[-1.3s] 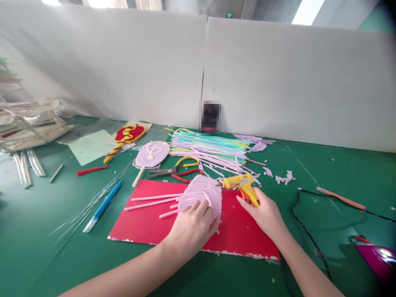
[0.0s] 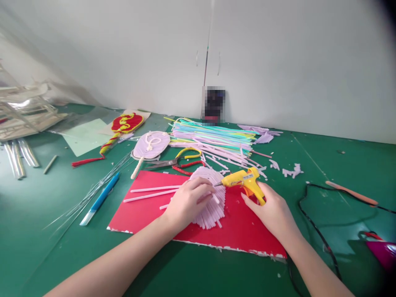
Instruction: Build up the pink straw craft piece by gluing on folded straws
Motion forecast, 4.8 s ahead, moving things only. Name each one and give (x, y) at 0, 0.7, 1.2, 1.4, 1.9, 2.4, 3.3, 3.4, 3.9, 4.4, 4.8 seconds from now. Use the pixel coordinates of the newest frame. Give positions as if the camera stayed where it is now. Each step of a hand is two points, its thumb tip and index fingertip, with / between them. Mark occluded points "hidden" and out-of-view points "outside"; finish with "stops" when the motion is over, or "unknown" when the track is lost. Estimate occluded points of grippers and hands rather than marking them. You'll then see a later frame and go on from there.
yellow hot glue gun: (246, 180) (241, 180) (239, 179) (239, 180) (239, 179) (243, 182) (246, 185) (246, 186) (247, 188) (249, 190) (250, 191)
folded pink straw: (209, 192) (203, 183) stops
left hand: (209, 193)/(216, 193) (205, 186)/(208, 185) stops
right hand: (244, 194)/(250, 186) (243, 193)/(244, 183) (245, 193)/(243, 182) (244, 193)/(243, 182) (244, 193)/(243, 183) (247, 195)/(245, 186) (253, 199)/(249, 188) (254, 199)/(249, 189) (256, 200)/(251, 192) (258, 202)/(254, 192) (260, 203)/(254, 193)

